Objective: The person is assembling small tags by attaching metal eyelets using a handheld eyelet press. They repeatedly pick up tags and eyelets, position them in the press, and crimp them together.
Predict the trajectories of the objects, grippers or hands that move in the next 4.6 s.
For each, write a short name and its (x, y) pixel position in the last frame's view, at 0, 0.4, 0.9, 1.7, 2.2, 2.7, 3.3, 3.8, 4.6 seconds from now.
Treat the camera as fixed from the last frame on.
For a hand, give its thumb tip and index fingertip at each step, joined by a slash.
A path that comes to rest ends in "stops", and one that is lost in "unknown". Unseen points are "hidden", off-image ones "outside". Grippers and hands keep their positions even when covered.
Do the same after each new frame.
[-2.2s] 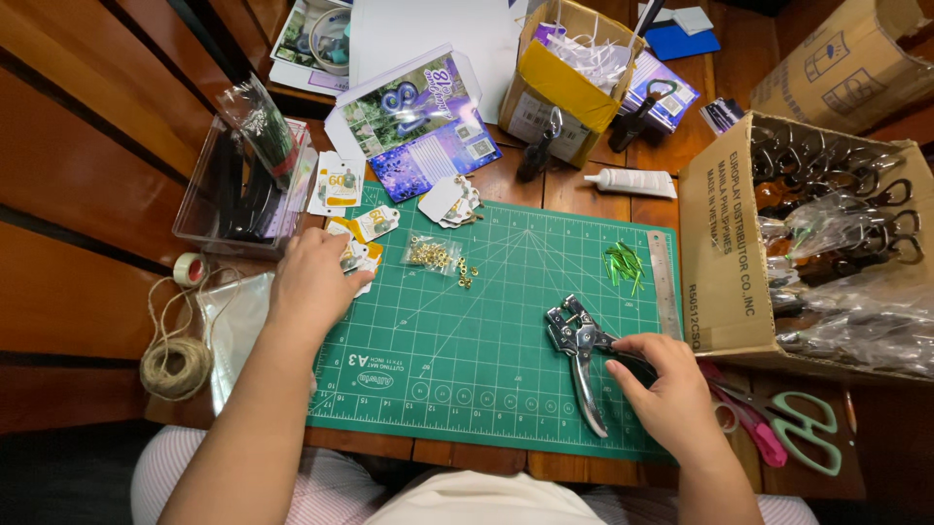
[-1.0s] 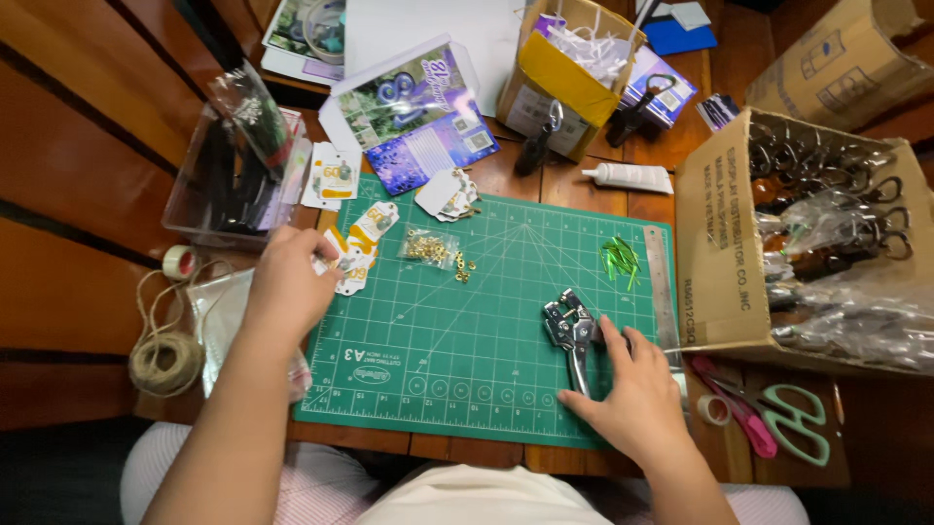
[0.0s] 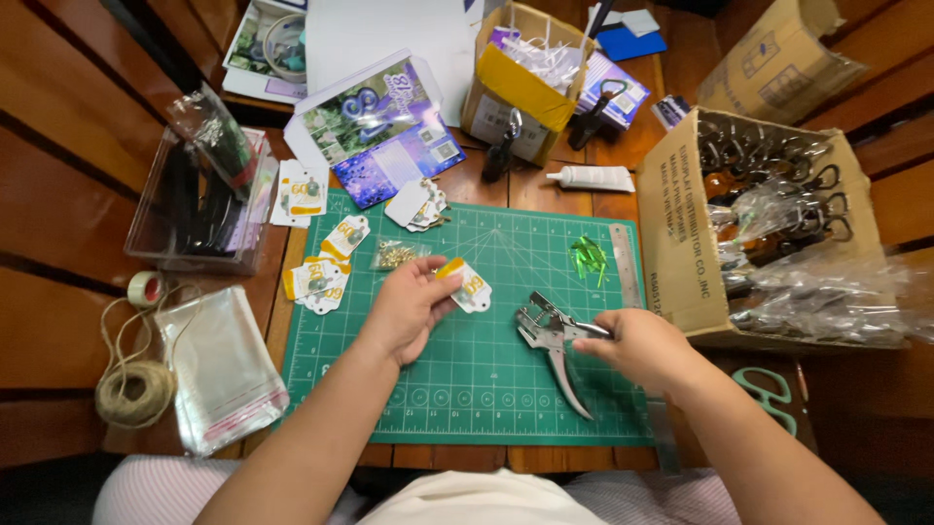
metal eyelet pliers: (556, 334) (572, 280) (572, 265) (537, 268) (551, 254) (591, 227) (576, 214) (564, 218) (563, 219)
white and yellow paper tag: (466, 286) (478, 265) hidden hidden hidden (491, 236) (505, 230) (499, 232) (496, 233)
left hand: (462, 277)/(443, 263) (465, 256)/(465, 250) (550, 281)/(560, 271) (539, 263)/(508, 298) (556, 259)/(527, 289) (503, 232)/(490, 212) (509, 216)/(506, 211) (496, 216)/(503, 211) (491, 217)/(499, 211)
right hand: (581, 342)/(599, 348) (586, 301)/(594, 313) (586, 285)/(586, 301) (496, 343)/(540, 248) (493, 326)/(553, 244) (601, 254)/(621, 185) (607, 224)/(605, 175) (602, 227)/(596, 182) (597, 225)/(597, 185)

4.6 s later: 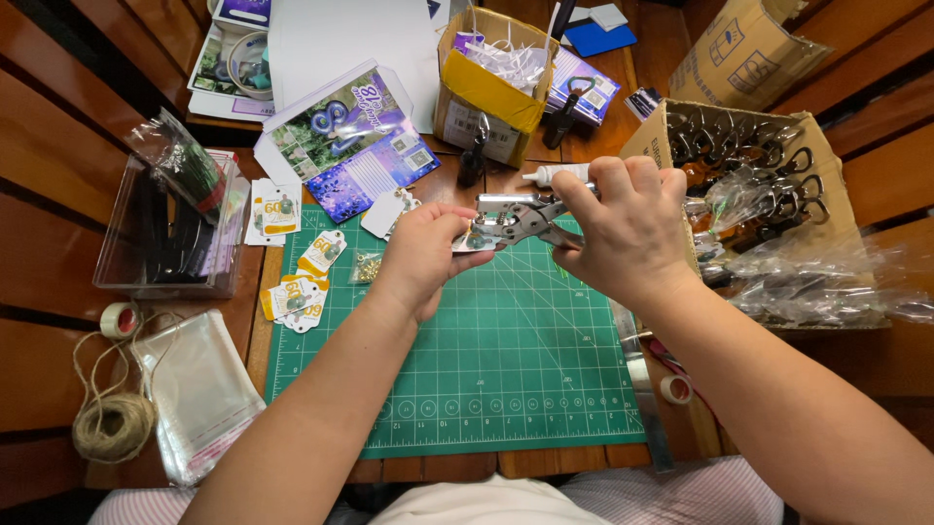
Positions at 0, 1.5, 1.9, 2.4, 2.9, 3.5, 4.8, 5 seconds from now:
metal eyelet pliers: (531, 222) (537, 223) (538, 226) (540, 234) (513, 326) stops
white and yellow paper tag: (471, 238) (468, 239) (467, 240) (466, 252) (427, 263) (348, 252) (388, 262) (390, 262)
left hand: (464, 223)/(473, 216) (460, 223)/(471, 218) (460, 224)/(467, 219) (464, 238)/(471, 230) (435, 260)/(418, 249) (349, 246)/(341, 241) (392, 258)/(388, 254) (393, 257)/(390, 254)
right hand: (569, 224)/(563, 185) (576, 222)/(577, 196) (571, 226)/(582, 210) (566, 244)/(579, 212) (516, 364)/(546, 313) (466, 300)/(461, 280) (433, 278)/(427, 270) (434, 276)/(429, 267)

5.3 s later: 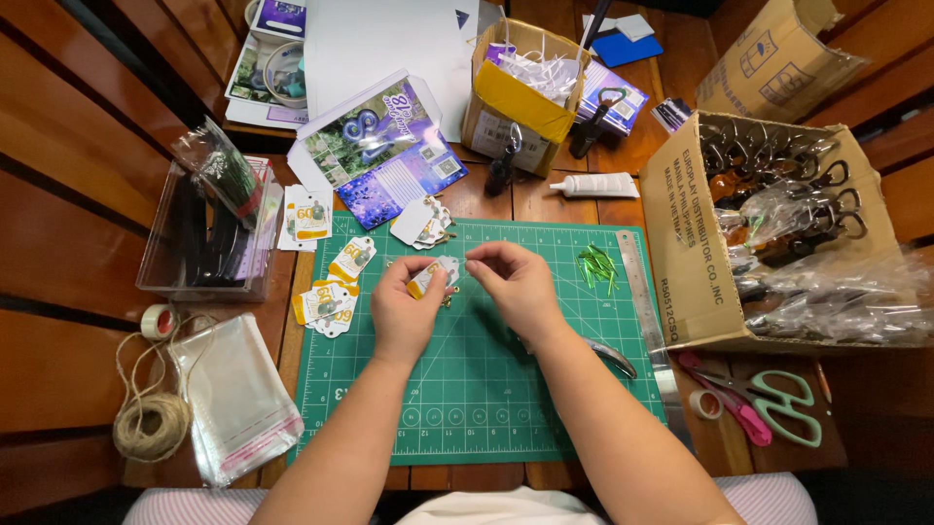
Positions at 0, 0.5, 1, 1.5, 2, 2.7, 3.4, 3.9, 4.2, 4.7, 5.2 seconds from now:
metal eyelet pliers: (552, 344) (552, 344) (552, 344) (552, 344) (552, 344) (567, 343) (587, 334) (598, 313) (599, 310) (593, 305) (589, 303)
white and yellow paper tag: (433, 276) (442, 281) (452, 286) (457, 287) (449, 291) (468, 297) (475, 291) (517, 275) (519, 274) stops
small gold eyelet: (466, 261) (459, 268) (472, 273) (478, 276) (473, 284) (488, 296) (496, 295) (536, 276) (537, 275) hidden hidden
left hand: (440, 272)/(434, 262) (454, 275)/(451, 264) (462, 280)/(461, 267) (466, 283)/(465, 273) (472, 286)/(467, 285) (484, 290)/(474, 292) (489, 283)/(482, 291) (526, 265)/(519, 273) (529, 264)/(521, 275) (529, 256)/(520, 266) (530, 254)/(521, 264)
right hand: (466, 263)/(465, 253) (469, 268)/(465, 261) (477, 272)/(476, 263) (483, 275)/(485, 269) (476, 283)/(479, 284) (553, 420)/(586, 333) (606, 353)/(575, 331) (695, 337)/(595, 342) (688, 330)/(589, 329) (676, 322)/(584, 327) (671, 323)/(580, 323)

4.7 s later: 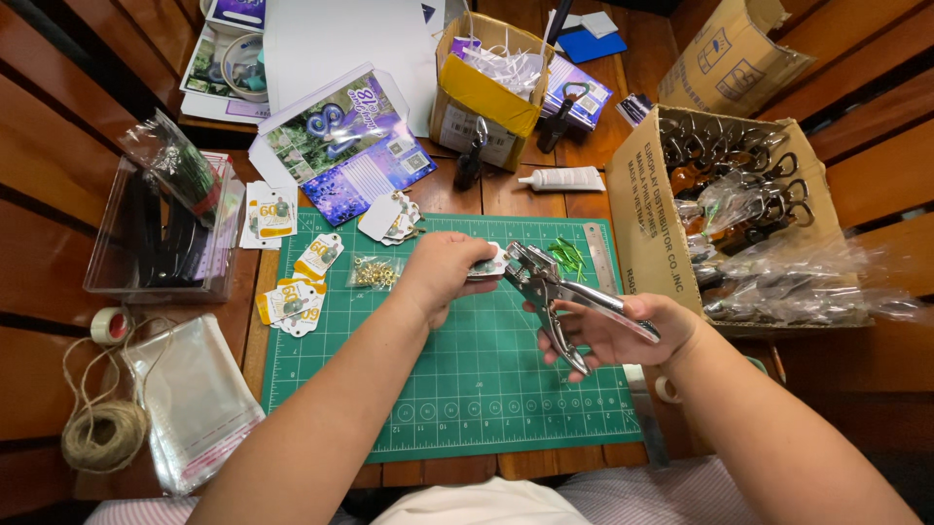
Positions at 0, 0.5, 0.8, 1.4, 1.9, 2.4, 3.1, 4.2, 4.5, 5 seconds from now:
metal eyelet pliers: (544, 292) (541, 290) (542, 292) (526, 306) (517, 305) (503, 301) (509, 296) (513, 294) (515, 305) (504, 302)
white and yellow paper tag: (487, 262) (486, 261) (486, 262) (478, 273) (463, 252) (452, 252) (467, 239) (484, 239) (524, 247) (501, 234)
left hand: (496, 249)/(488, 259) (497, 247)/(489, 258) (495, 251)/(489, 260) (487, 261)/(476, 270) (431, 262)/(461, 265) (569, 332)/(516, 317) (556, 333)/(530, 332) (561, 316)/(518, 312) (548, 327)/(550, 348) (527, 324)/(543, 335)
right hand: (635, 309)/(549, 317) (630, 310)/(545, 314) (626, 314)/(543, 317) (583, 374)/(520, 351) (540, 380)/(504, 342) (520, 375)/(502, 348) (547, 384)/(533, 368) (507, 351)/(500, 346) (510, 384)/(478, 392) (497, 377)/(469, 369)

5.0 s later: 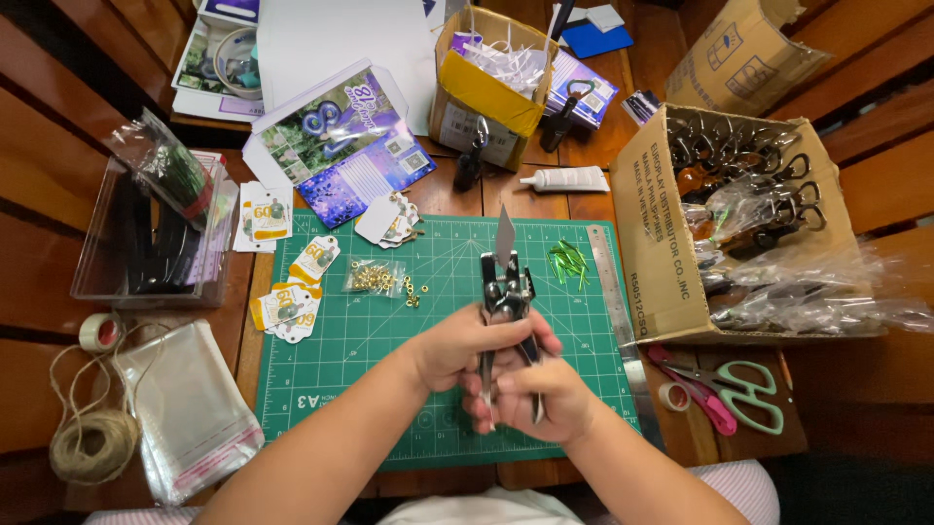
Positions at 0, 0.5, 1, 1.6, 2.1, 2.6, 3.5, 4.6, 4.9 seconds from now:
metal eyelet pliers: (508, 306) (509, 296) (508, 304) (499, 297) (504, 303) (516, 314) (532, 328) (525, 335) (515, 319)
white and yellow paper tag: (505, 236) (510, 215) (502, 224) (488, 217) (494, 228) (490, 239) (474, 280) (468, 294) (468, 282)
left hand: (532, 331)/(548, 342) (536, 341)/(540, 330) (539, 356)/(543, 353) (530, 332)/(539, 332) (497, 268)/(492, 207) (498, 283)/(499, 223) (486, 300)/(486, 255) (483, 302)/(487, 294) (499, 281)/(498, 272)
right hand: (500, 384)/(472, 375) (504, 344)/(477, 340) (508, 387)/(483, 359) (503, 374)/(477, 331) (519, 371)/(472, 356) (553, 373)/(464, 332) (514, 365)/(508, 279) (516, 367)/(492, 298) (495, 345)/(491, 278)

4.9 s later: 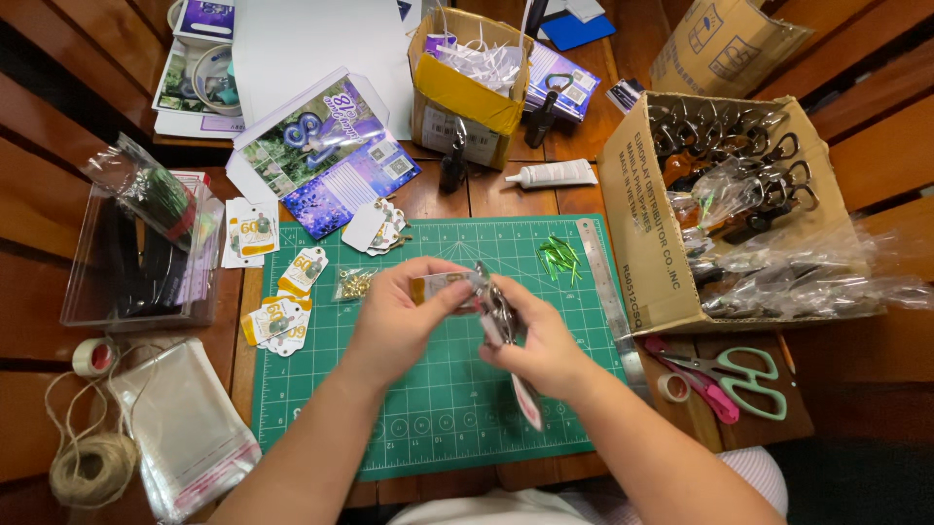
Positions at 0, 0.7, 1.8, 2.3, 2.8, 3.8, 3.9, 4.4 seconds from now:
metal eyelet pliers: (499, 321) (543, 318) (553, 326) (574, 325) (542, 333) (486, 280) (507, 266) (520, 289)
white and yellow paper tag: (442, 289) (420, 286) (356, 221) (362, 232) stops
left hand: (478, 284)/(477, 275) (436, 272)/(425, 289) (360, 206)/(356, 197) (475, 288)/(482, 282) (500, 313)/(523, 299) (480, 257)/(481, 251) (497, 269)/(506, 229) (526, 305)/(526, 252)
right hand: (480, 348)/(473, 281) (559, 303)/(492, 305) (582, 309)/(502, 315) (605, 304)/(524, 321) (565, 308)/(495, 335) (519, 301)/(492, 303) (534, 291)/(506, 302) (552, 309)/(541, 339)

